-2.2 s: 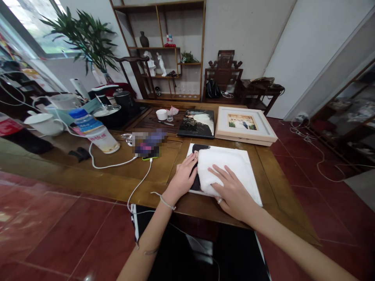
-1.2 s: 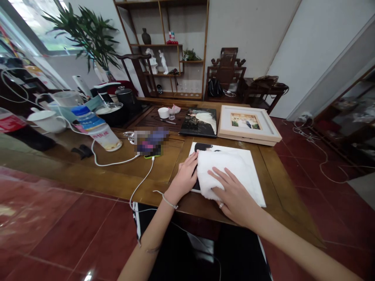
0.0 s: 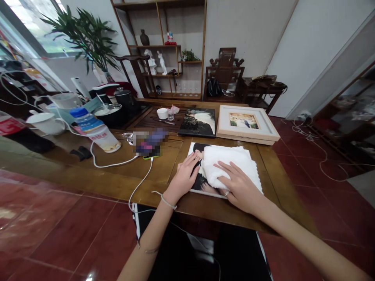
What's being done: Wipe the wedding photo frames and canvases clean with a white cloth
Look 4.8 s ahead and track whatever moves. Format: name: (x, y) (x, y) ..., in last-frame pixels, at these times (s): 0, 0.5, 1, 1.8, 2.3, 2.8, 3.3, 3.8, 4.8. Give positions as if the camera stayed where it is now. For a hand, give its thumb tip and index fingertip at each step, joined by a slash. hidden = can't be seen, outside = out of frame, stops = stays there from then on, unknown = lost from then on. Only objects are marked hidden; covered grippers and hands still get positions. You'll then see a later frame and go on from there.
white cloth: (230, 169) (231, 165) (230, 164) (223, 175) (230, 166) (235, 156) (227, 170) (234, 159) (226, 184)
right hand: (227, 188)/(216, 183) (225, 184)/(216, 178) (226, 181)/(216, 175) (221, 196)/(210, 191) (222, 183)/(215, 178) (228, 168)/(222, 163) (224, 190)/(214, 186) (225, 173)/(219, 168) (221, 207)/(211, 202)

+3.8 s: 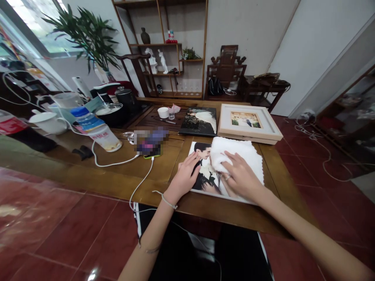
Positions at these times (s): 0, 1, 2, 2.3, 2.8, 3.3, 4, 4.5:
white cloth: (236, 158) (227, 183) (240, 171) (252, 159) (238, 174) (231, 175) (233, 157) (238, 168)
right hand: (226, 172)/(220, 167) (223, 207)/(212, 202) (236, 186)/(227, 182) (243, 169)/(238, 165) (228, 191)/(221, 186) (221, 197)/(212, 192) (219, 168)/(214, 163) (236, 184)/(228, 182)

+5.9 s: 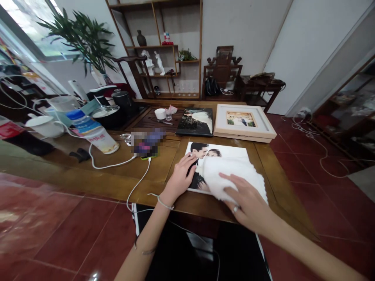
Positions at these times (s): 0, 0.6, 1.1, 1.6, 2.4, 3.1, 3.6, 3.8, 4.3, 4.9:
white cloth: (233, 180) (238, 175) (240, 153) (239, 180) (245, 163) (233, 164) (224, 190) (223, 187) (225, 174) (226, 168)
right hand: (227, 198)/(221, 195) (230, 193)/(225, 191) (230, 158)/(226, 155) (232, 198)/(225, 197) (236, 173)/(232, 172) (226, 179)/(221, 177) (218, 214)/(211, 211) (218, 209)/(212, 207) (218, 192)/(213, 189) (220, 183)/(215, 181)

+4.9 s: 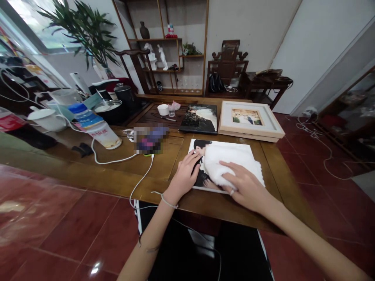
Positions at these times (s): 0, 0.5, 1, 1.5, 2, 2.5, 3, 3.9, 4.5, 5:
white cloth: (232, 168) (242, 170) (238, 158) (239, 171) (235, 162) (234, 169) (239, 159) (244, 153) (233, 185) (244, 158)
right hand: (226, 183)/(221, 180) (231, 185)/(226, 183) (230, 171)/(225, 168) (229, 188)/(223, 186) (225, 177)/(221, 174) (226, 185)/(220, 183) (230, 173)/(225, 169) (234, 163)/(229, 160) (224, 207)/(217, 204) (232, 171)/(229, 169)

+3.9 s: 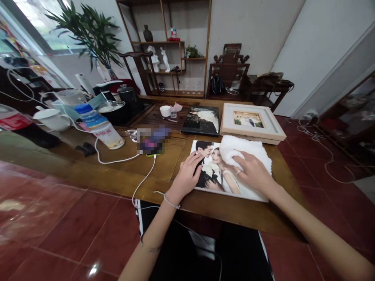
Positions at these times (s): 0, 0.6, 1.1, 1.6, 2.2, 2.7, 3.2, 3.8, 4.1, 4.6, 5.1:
white cloth: (246, 155) (235, 187) (246, 160) (233, 174) (244, 168) (239, 162) (243, 159) (241, 157) (247, 167) (228, 180) (248, 160)
right hand: (236, 165)/(231, 162) (226, 208)/(219, 205) (234, 173)/(231, 171) (225, 190)/(219, 187) (232, 183)/(228, 180) (229, 177)/(225, 173) (230, 173)/(229, 169) (233, 170)/(230, 167) (237, 179)/(233, 175) (227, 202)/(217, 197) (239, 174)/(234, 171)

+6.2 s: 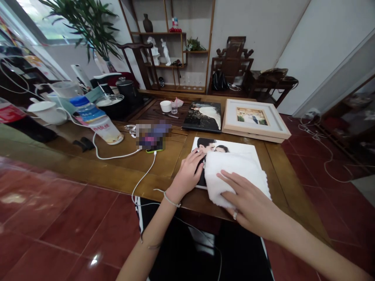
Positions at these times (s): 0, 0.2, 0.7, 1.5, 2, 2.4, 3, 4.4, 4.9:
white cloth: (236, 180) (235, 175) (239, 173) (237, 169) (236, 164) (242, 161) (252, 158) (233, 181) (233, 184)
right hand: (232, 204)/(222, 199) (233, 196)/(223, 193) (233, 196)/(225, 192) (232, 190)/(222, 185) (231, 182)/(223, 177) (238, 180)/(228, 174) (255, 170)/(239, 165) (232, 208)/(214, 198) (229, 212)/(214, 203)

